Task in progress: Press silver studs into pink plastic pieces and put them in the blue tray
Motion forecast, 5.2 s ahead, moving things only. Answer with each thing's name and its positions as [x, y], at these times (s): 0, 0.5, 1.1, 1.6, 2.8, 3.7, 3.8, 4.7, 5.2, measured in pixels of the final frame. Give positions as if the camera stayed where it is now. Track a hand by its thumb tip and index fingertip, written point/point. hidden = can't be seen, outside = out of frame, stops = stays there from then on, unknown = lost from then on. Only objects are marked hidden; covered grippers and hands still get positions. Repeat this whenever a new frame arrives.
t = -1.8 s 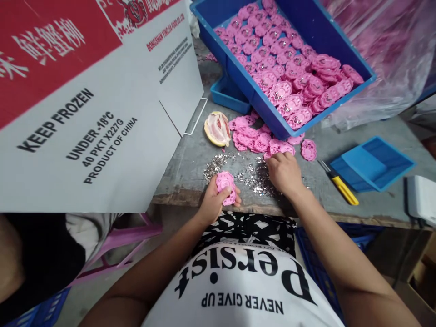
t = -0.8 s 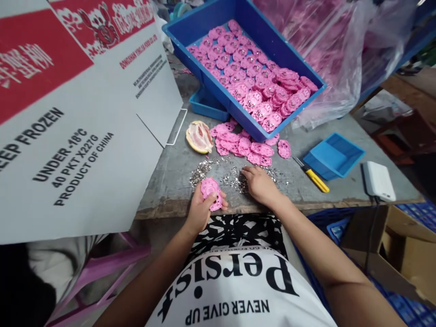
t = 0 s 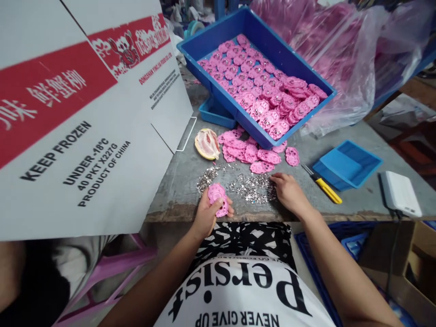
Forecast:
small bunch of plain pink plastic pieces: [265, 162] [263, 158] [278, 155] stops
right hand: [278, 182]/[269, 176] [269, 167]/[268, 169] [279, 164]/[280, 165] [255, 198]/[249, 189] [273, 191]/[268, 187] [264, 175]/[262, 180] [265, 175]/[262, 180] [269, 179]/[268, 182] [267, 177]/[269, 178]

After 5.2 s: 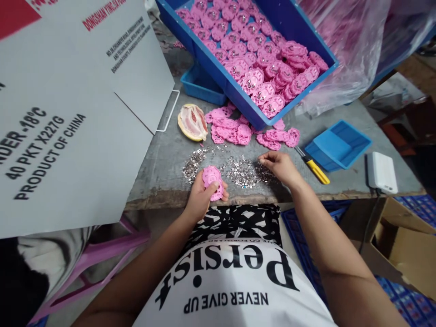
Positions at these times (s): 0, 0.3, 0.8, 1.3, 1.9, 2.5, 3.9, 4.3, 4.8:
pink plastic piece with silver studs: [213, 182] [212, 182] [213, 182] [212, 182] [212, 182] [222, 177] [226, 174] [232, 181] [232, 174]
left hand: [222, 181]/[215, 171] [222, 182]/[214, 172] [222, 182]/[215, 171] [222, 182]/[215, 171] [222, 182]/[215, 172] [233, 177]/[225, 167] [241, 181]/[227, 166] [217, 163]/[237, 167] [214, 177]/[230, 156]
right hand: [258, 161]/[260, 161] [259, 159]/[264, 160] [259, 162]/[262, 160] [268, 165]/[264, 164] [263, 160]/[267, 162] [261, 168]/[259, 165] [244, 181]/[243, 185] stops

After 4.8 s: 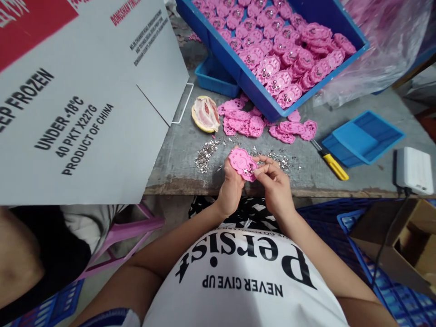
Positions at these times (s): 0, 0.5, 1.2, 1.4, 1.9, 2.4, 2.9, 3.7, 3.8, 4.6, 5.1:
pink plastic piece with silver studs: [243, 163] [244, 165] [244, 164] [243, 163] [240, 163] [237, 163] [231, 161] [203, 171] [205, 165] [212, 165] [213, 173]
left hand: [225, 163]/[242, 145] [227, 166]/[237, 144] [232, 169]/[236, 145] [234, 171]/[235, 146] unknown
right hand: [254, 171]/[256, 178] [253, 172]/[255, 178] [253, 170]/[255, 177] [253, 169]/[254, 177] [250, 169]/[251, 176] [248, 168]/[250, 175] [244, 172]/[249, 172] [248, 152]/[251, 150] [248, 151]/[251, 149] [255, 153]/[258, 152] [241, 138]/[240, 139]

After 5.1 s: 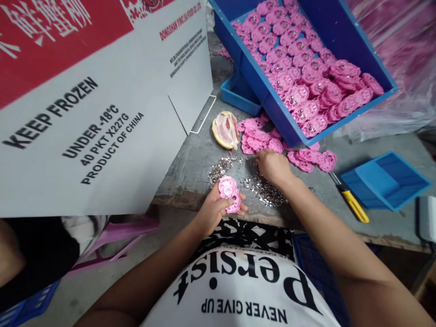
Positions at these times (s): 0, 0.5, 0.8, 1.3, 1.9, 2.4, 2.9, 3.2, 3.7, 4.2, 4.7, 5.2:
pink plastic piece with silver studs: [230, 193] [229, 191] [228, 192] [240, 185] [247, 200] [242, 203] [214, 203] [193, 184] [207, 170] [203, 179] [196, 186] [193, 186]
left hand: [237, 201]/[234, 187] [238, 197]/[232, 185] [237, 196]/[232, 183] [257, 195]/[242, 176] [254, 189]/[250, 187] [232, 184]/[247, 190] [203, 185]/[221, 195] [177, 176]/[200, 177] [191, 164]/[210, 160] [193, 174]/[204, 170] [189, 177]/[195, 176] [189, 177]/[193, 176]
right hand: [259, 159]/[257, 159] [248, 158]/[245, 159] [254, 164]/[249, 162] [254, 197]/[259, 191] [263, 199]/[265, 202] [268, 185]/[269, 192] [258, 177]/[256, 176] [231, 167]/[229, 166] [232, 174]/[231, 177] [232, 176]/[235, 172] [235, 173]/[231, 170] [229, 187]/[226, 189]

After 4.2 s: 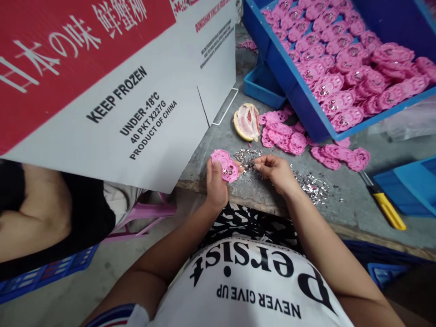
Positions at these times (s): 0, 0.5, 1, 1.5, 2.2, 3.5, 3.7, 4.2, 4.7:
pink plastic piece with silver studs: [225, 165] [217, 172] [214, 172] [206, 172] [205, 171] [225, 166] [224, 165] [221, 164] [221, 162]
left hand: [217, 158]/[225, 158] [212, 162]/[216, 163] [212, 162]/[214, 163] [202, 163]/[206, 164] [208, 164]/[207, 164] [240, 165]/[229, 159] [236, 165]/[228, 159] [238, 165]/[227, 157] [237, 168]/[226, 157]
right hand: [252, 165]/[254, 162] [254, 164]/[250, 161] [246, 177]/[243, 179] [237, 178]/[237, 180] [230, 175]/[232, 177] [235, 162]/[235, 167] [234, 162]/[234, 167] [233, 164]/[229, 165] [238, 161]/[237, 164]

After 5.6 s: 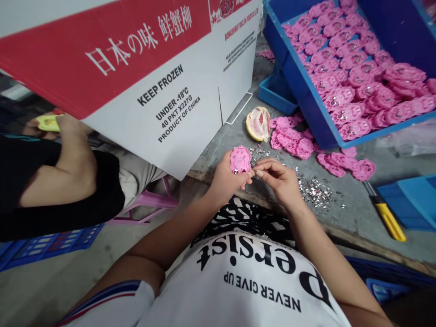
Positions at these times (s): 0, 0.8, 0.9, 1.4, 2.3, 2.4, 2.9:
pink plastic piece with silver studs: [240, 162] [259, 177] [260, 179] [266, 182] [264, 181] [264, 179] [271, 166]
left hand: [256, 174]/[244, 158] [264, 171]/[263, 156] [265, 172]/[265, 157] [270, 176]/[272, 161] [272, 186]/[274, 174] [274, 186]/[273, 174] [281, 171]/[276, 161]
right hand: [255, 172]/[254, 174] [269, 174]/[270, 182] [268, 178]/[269, 184] [270, 183]/[272, 189] [278, 177]/[277, 182] [284, 176]/[282, 177] [332, 191]/[322, 194]

